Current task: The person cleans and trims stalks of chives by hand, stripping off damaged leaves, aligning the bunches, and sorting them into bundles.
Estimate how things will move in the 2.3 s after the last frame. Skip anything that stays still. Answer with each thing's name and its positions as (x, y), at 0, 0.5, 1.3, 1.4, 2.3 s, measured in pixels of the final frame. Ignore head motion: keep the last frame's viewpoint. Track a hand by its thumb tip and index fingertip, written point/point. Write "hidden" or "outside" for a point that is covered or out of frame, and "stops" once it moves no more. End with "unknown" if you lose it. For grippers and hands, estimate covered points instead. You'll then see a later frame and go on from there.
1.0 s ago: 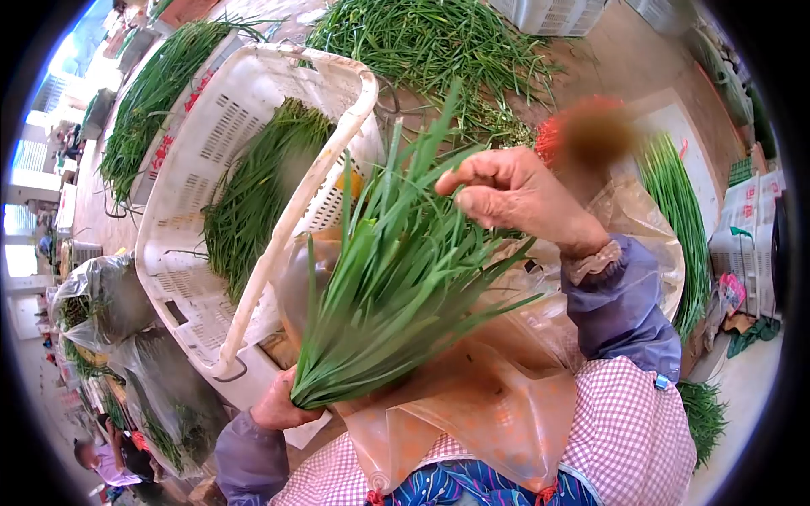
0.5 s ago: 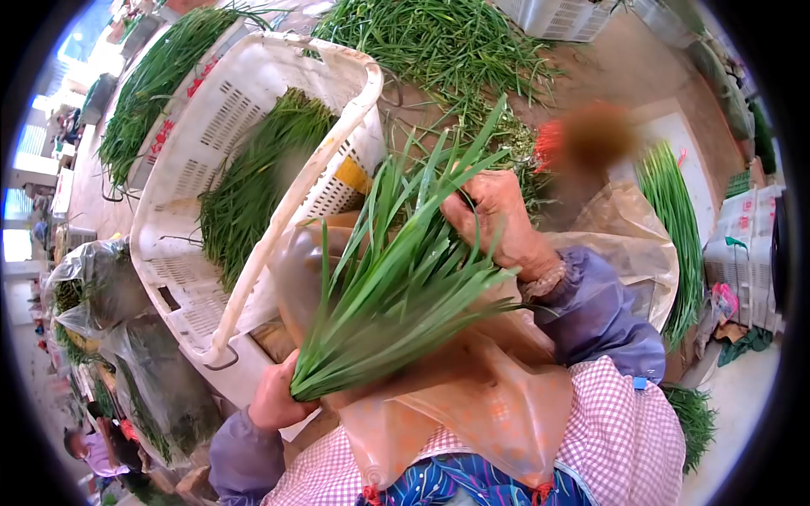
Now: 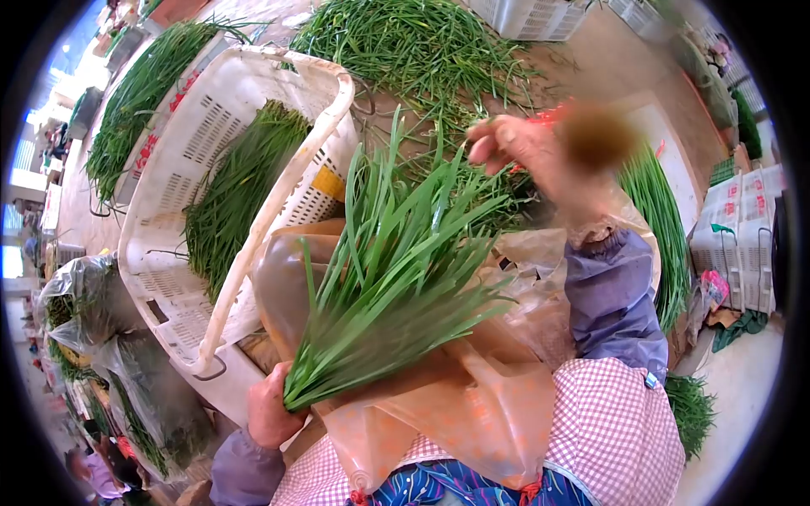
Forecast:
bunch of green chives: (380, 285) (385, 287) (391, 292) (393, 291) (400, 300)
right hand: (494, 129)/(483, 147) (538, 104)/(528, 112) (532, 132)/(521, 144) (516, 103)/(505, 115) (508, 103)/(507, 126)

